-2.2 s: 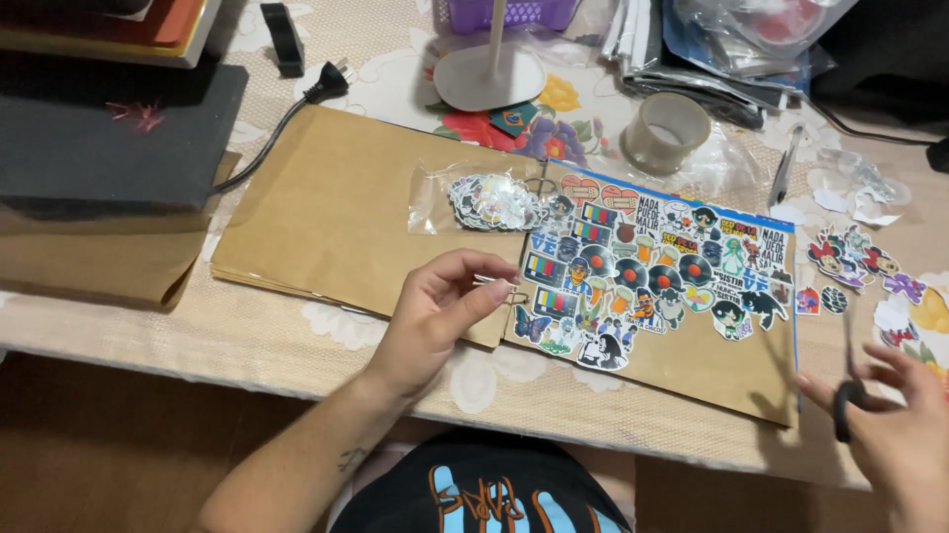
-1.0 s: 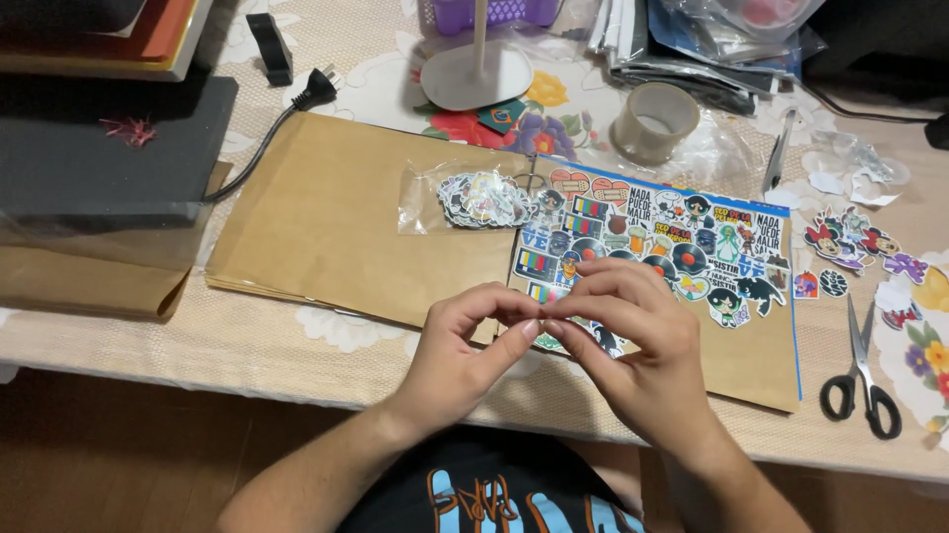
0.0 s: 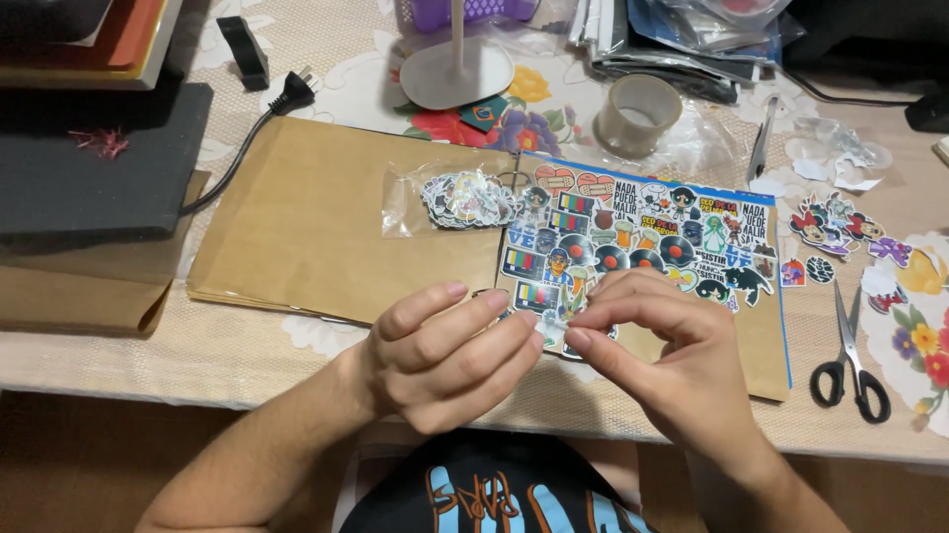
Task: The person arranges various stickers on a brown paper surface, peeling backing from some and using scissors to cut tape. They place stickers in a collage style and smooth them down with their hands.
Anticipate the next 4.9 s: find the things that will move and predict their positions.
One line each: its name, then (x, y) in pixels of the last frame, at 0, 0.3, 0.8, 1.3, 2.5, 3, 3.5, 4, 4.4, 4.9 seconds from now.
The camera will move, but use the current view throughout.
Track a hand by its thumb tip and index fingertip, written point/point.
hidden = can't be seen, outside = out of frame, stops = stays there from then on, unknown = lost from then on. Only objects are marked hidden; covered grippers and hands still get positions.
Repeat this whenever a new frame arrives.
small piece of clear tape: (553, 332) (558, 336) (560, 337) (561, 328) (563, 317) (559, 319) (561, 339) (561, 352) (567, 351) (557, 346)
left hand: (526, 361)/(540, 343) (527, 371)/(548, 351) (525, 344)/(536, 334) (546, 327)/(528, 284) (543, 315)/(521, 279) (538, 314)/(508, 246) (538, 354)/(541, 367) (537, 348)/(543, 363) (553, 347)/(553, 357) (533, 367)/(545, 346)
right hand: (567, 334)/(573, 334) (572, 341)/(577, 341) (581, 346)/(579, 339) (568, 340)/(585, 333) (580, 325)/(588, 319) (585, 329)/(574, 329) (590, 331)/(588, 328) (590, 351)/(590, 347) (590, 356)/(592, 348) (586, 370)/(589, 356)

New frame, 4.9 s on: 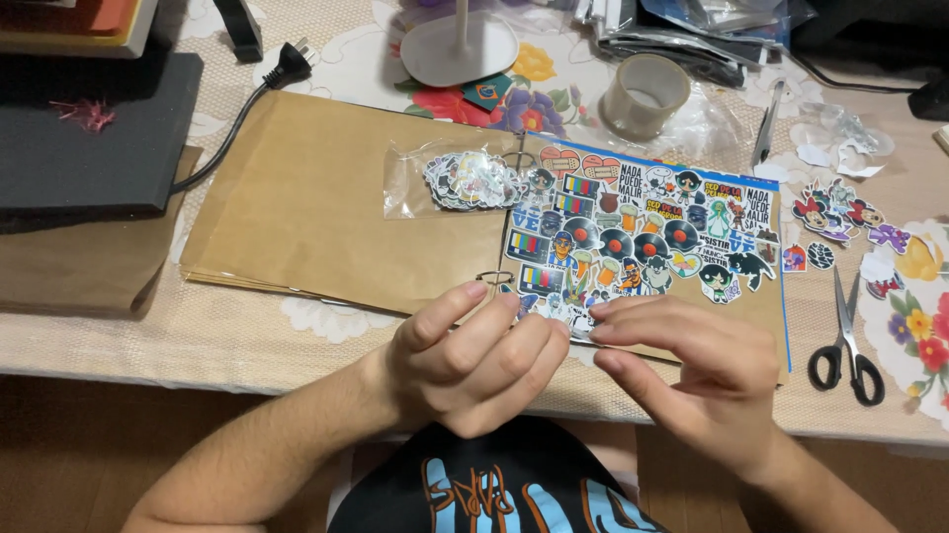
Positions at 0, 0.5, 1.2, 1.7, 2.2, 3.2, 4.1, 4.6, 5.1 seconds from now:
black-handled scissors: (845, 336) (845, 336) (845, 336) (845, 336) (845, 336) (852, 363) (662, 387) (660, 384) (698, 411)
small piece of clear tape: (575, 329) (581, 331) (590, 328) (597, 325) (619, 327) (629, 326) (661, 305) (658, 305) (620, 282)
left hand: (552, 350)/(561, 329) (553, 341)/(566, 331) (576, 332)/(578, 314) (584, 316)/(581, 308) (615, 337)/(614, 317) (619, 326)/(622, 319) (649, 307)/(650, 303) (643, 306)/(644, 303) (621, 279)/(636, 271)
right hand: (599, 353)/(603, 339) (595, 347)/(599, 340) (603, 345)/(615, 331) (611, 335)/(625, 302) (618, 343)/(624, 331) (840, 396)/(869, 362) (607, 422)/(636, 396) (606, 421)/(639, 394) (737, 485)/(674, 467)

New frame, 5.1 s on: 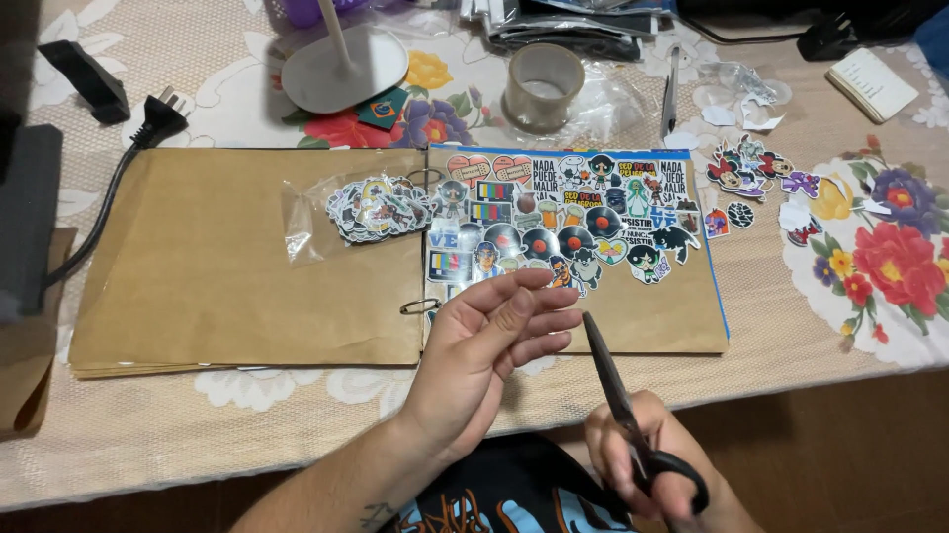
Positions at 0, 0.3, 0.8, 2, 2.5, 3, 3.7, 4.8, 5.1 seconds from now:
black-handled scissors: (629, 420) (634, 409) (632, 401) (704, 350) (575, 404) (572, 400) (578, 421) (623, 419) (623, 418)
small piece of clear tape: (535, 298) (538, 303) (530, 302) (574, 357) (559, 344) (552, 332) (549, 327) (545, 338) (559, 340)
left hand: (532, 297)/(552, 280) (535, 307)/(555, 293) (529, 308)/(547, 297) (554, 358)/(556, 347) (543, 344)/(548, 333) (540, 336)/(541, 327) (538, 333)/(547, 334) (537, 344)/(524, 268) (551, 349)/(530, 266)
right hand: (674, 495)/(623, 476) (714, 458)/(647, 468) (673, 479)/(612, 456) (603, 378)/(630, 364) (525, 439)/(559, 413) (520, 440)/(559, 423) (536, 487)/(555, 441) (722, 473)/(640, 496) (717, 472)/(637, 493)

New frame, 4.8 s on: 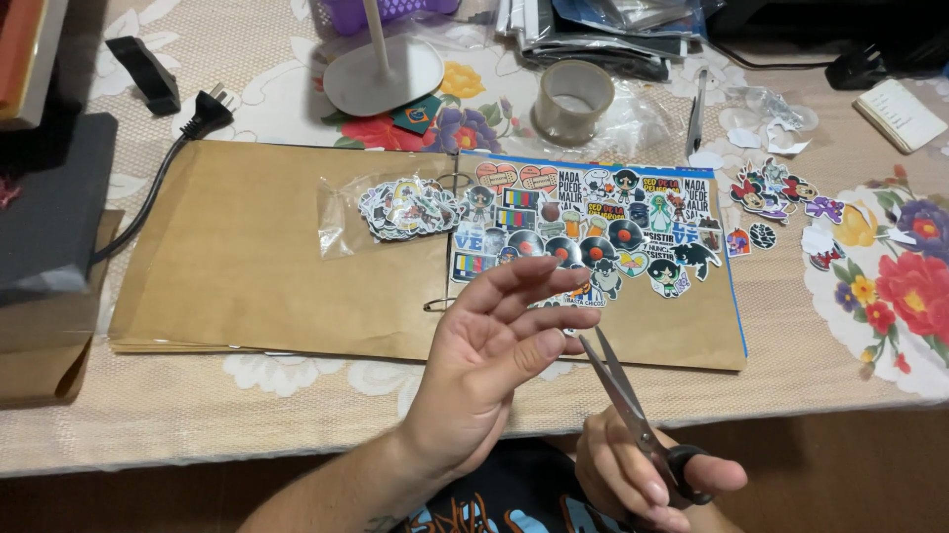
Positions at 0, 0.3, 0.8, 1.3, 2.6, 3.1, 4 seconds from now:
black-handled scissors: (639, 425) (638, 425) (594, 429) (593, 427) (595, 413) (631, 437) (762, 354)
left hand: (562, 342)/(553, 269) (575, 348)/(558, 269) (559, 334)/(568, 317) (555, 332)/(563, 316) (543, 332)/(552, 321) (547, 347)/(542, 250) (507, 314)/(493, 245)
right hand: (738, 481)/(655, 499) (733, 480)/(652, 496) (560, 497)/(574, 451) (558, 497)/(570, 448) (545, 454)/(583, 434) (708, 521)/(646, 513) (723, 397)/(720, 358)

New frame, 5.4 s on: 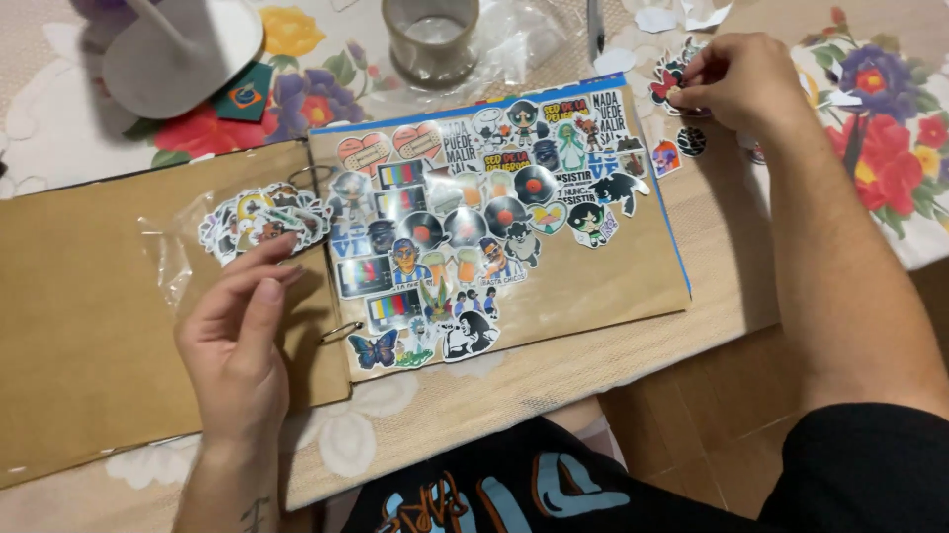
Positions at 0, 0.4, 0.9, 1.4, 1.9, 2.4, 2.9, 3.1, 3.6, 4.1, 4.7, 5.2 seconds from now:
Minnie Mouse sticker with red bow: (672, 86) (678, 83) (655, 91) outside outside outside outside (415, 514) (594, 299) (558, 246) stops
left hand: (274, 278)/(293, 269) (291, 286)/(300, 276) (373, 324)/(353, 282) (450, 468)/(456, 443) (444, 456)/(460, 452) (428, 503)/(472, 471) (413, 475)/(452, 449) (419, 485)/(446, 438) (478, 388)/(458, 365) (424, 354)/(415, 337) (418, 353)/(415, 340) (421, 376)/(389, 324)
right hand: (671, 99)/(687, 80) (676, 93)/(695, 74) (682, 87)/(691, 75) (516, 470)/(510, 455) (501, 493)/(497, 476) (509, 503)/(510, 486) (508, 441)/(489, 419) (499, 454)/(493, 414) (614, 294)/(615, 281) (566, 241)/(572, 217) (569, 238)/(573, 217) (567, 240)/(580, 216)

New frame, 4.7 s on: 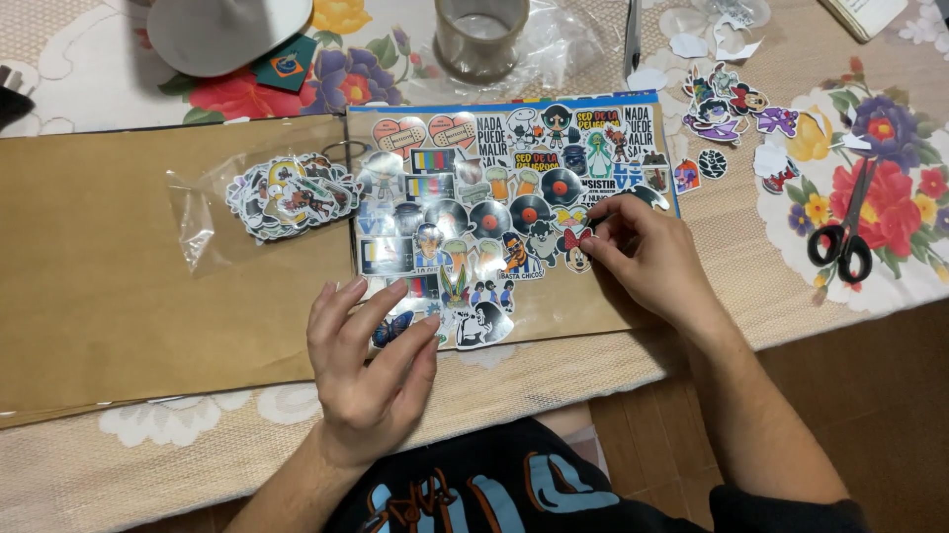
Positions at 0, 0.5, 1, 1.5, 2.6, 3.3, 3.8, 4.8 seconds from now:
small purple and orange sticker: (687, 176) (687, 176) (687, 176) (687, 176) (648, 284) (546, 405) (526, 451) (534, 466)
left hand: (433, 335)/(433, 321) (437, 356)/(413, 301) (365, 378)/(428, 263) (420, 388)/(464, 268) (451, 374)/(442, 343) (511, 436)/(516, 366) (472, 461)/(504, 448) (498, 458)/(516, 448)
right hand: (584, 243)/(590, 223) (581, 246)/(597, 224) (529, 327)/(503, 325) (548, 344)/(532, 330) (668, 286)/(691, 266) (571, 420)/(612, 426) (543, 462)/(560, 438) (542, 449)/(536, 450)

